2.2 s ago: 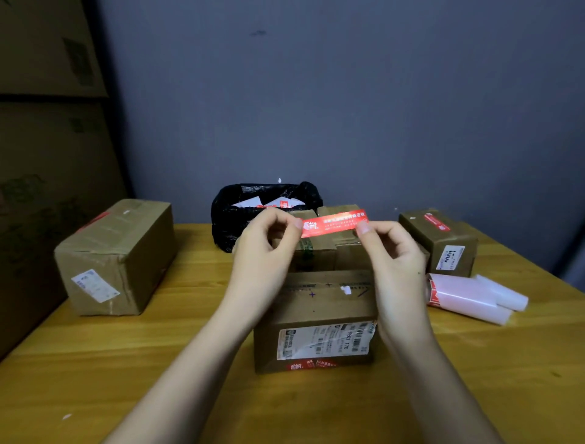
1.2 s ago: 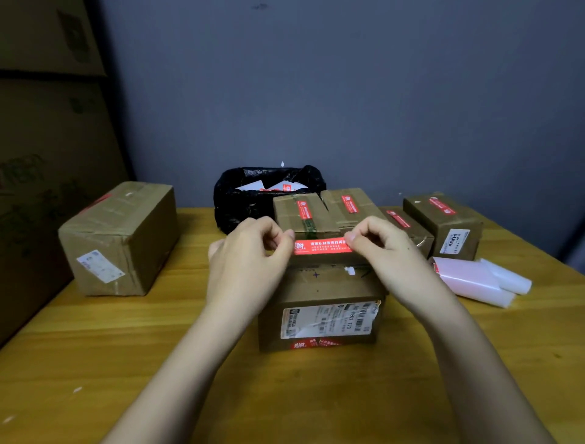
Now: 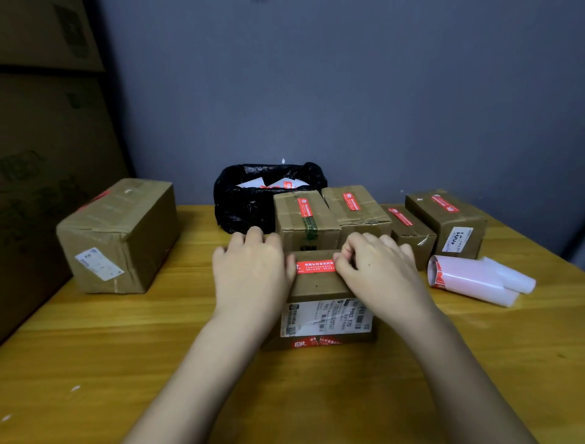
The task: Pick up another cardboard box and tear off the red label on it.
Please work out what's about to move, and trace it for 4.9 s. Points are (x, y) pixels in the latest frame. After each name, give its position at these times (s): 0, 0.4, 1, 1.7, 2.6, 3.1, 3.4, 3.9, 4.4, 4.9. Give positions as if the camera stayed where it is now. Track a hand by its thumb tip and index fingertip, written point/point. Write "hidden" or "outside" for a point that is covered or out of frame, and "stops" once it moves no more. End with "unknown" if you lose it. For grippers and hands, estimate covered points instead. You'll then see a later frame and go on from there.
cardboard box with white shipping label and HORIEN print: (319, 300) (319, 300) (319, 300) (319, 300) (319, 300) (317, 294) (295, 248) (261, 184) (254, 162) (249, 149)
red label: (316, 266) (315, 267) (318, 265) (318, 265) (318, 265) (310, 245) hidden hidden hidden hidden
torn wrinkled red label: (316, 342) (316, 342) (316, 342) (316, 342) (316, 342) (313, 344) (300, 290) (259, 181) (250, 152) (253, 146)
left hand: (291, 245)/(272, 245) (293, 246)/(275, 242) (330, 297)/(311, 221) (322, 290)/(294, 228) (311, 295)/(283, 229) (287, 278)/(264, 228) (255, 216)/(243, 226) (202, 175)/(227, 178) (199, 148)/(217, 157) (188, 143)/(204, 141)
right hand: (336, 243)/(342, 257) (333, 244)/(342, 253) (329, 280)/(318, 230) (306, 292)/(338, 229) (315, 293)/(342, 234) (340, 275)/(352, 229) (346, 249)/(350, 197) (312, 158)/(324, 131) (291, 142)/(305, 126) (297, 152)/(300, 136)

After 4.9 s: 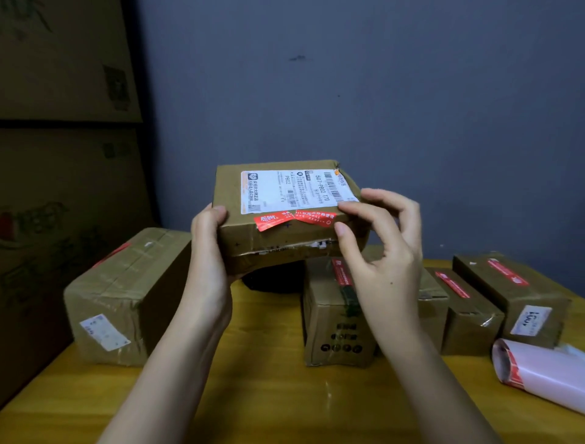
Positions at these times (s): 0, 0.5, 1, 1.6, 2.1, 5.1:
cardboard box with white shipping label and HORIEN print: (288, 218) (286, 212) (292, 224) (300, 237) (300, 239) hidden
torn wrinkled red label: (294, 218) (298, 223) (301, 216) (316, 223) (315, 223) (309, 233)
left hand: (218, 207)/(234, 199) (226, 206)/(223, 187) (229, 197)/(242, 199) (242, 191)/(277, 204) (251, 191)/(281, 207) unknown
right hand: (344, 221)/(347, 201) (340, 221)/(342, 214) (329, 231)/(338, 205) (351, 223)/(359, 220) (347, 228)/(350, 220) (346, 231)/(346, 236)

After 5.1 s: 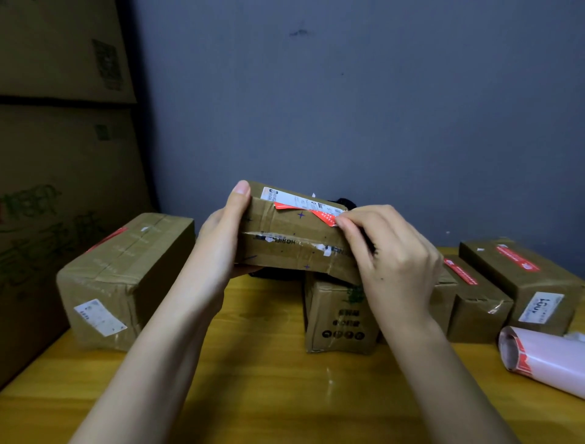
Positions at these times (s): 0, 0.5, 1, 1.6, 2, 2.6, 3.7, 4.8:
cardboard box with white shipping label and HORIEN print: hidden hidden (298, 224) (298, 212) (296, 196) (295, 182) (285, 178) (308, 198)
torn wrinkled red label: (308, 211) (310, 211) (309, 208) (308, 217) (315, 209) (332, 207) (343, 201) (390, 179)
right hand: (348, 211)/(349, 218) (342, 212)/(348, 218) (338, 221)/(341, 209) (346, 223)/(346, 224) (351, 210)/(366, 207) (347, 205)/(346, 212) (334, 208)/(349, 204) (388, 187)/(404, 177)

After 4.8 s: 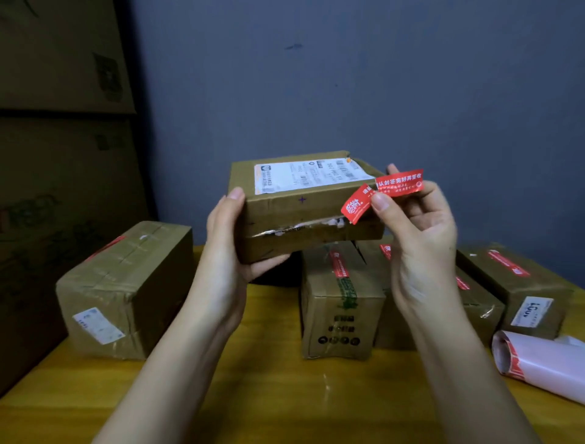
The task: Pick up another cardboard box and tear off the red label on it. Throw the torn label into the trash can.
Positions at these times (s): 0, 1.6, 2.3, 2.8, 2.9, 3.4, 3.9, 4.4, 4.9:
cardboard box with white shipping label and HORIEN print: (303, 206) (340, 394) (336, 375) stops
torn wrinkled red label: (380, 189) (397, 319) (356, 202) (334, 155) (333, 153) (320, 165) (307, 153) (305, 188) (290, 231)
left hand: (240, 190)/(248, 186) (285, 340)/(275, 342) (354, 229)/(348, 218) (327, 161)/(328, 160) (328, 159)/(324, 159) (325, 162)/(329, 158) (311, 148)/(309, 130) (300, 185)/(302, 183) (268, 201)/(277, 201)
right hand: (378, 196)/(394, 187) (393, 328)/(397, 317) (366, 197)/(364, 211) (339, 147)/(329, 153) (339, 142)/(328, 149) (328, 164)/(306, 173) (315, 147)/(306, 165) (307, 184)/(305, 188) (292, 214)/(282, 218)

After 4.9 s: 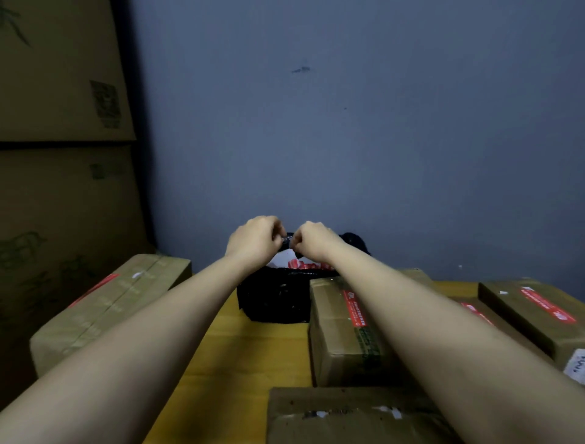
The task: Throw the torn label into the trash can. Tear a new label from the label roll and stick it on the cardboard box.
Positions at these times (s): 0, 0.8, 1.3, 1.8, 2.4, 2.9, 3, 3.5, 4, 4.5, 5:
left hand: (274, 232)/(283, 232) (434, 244)/(438, 252) outside outside/(564, 389) outside/(581, 385) outside outside outside outside outside outside
right hand: (300, 245)/(288, 248) (452, 240)/(450, 251) outside outside outside outside outside outside outside outside outside

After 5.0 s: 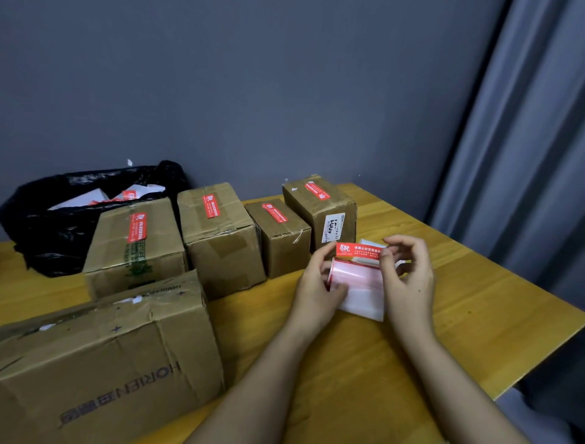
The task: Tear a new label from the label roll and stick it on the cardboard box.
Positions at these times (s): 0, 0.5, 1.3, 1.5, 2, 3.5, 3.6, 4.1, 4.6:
red label: (359, 252) (358, 255) (263, 195) (160, 205) (72, 276) (61, 362) (64, 362) (67, 358) (59, 359)
left hand: (342, 286)/(338, 245) (356, 281)/(325, 245) (229, 186)/(232, 185) (114, 189)/(114, 188) (11, 269)/(18, 254) (18, 326)/(2, 307) (20, 324)/(4, 305) (29, 321)/(14, 303) outside/(1, 311)
right hand: (383, 250)/(384, 240) (382, 252)/(383, 241) (291, 178)/(290, 170) (194, 191)/(194, 181) (103, 248)/(95, 237) (77, 322)/(79, 305) (75, 323)/(80, 302) (72, 318)/(75, 296) (67, 310)/(96, 279)

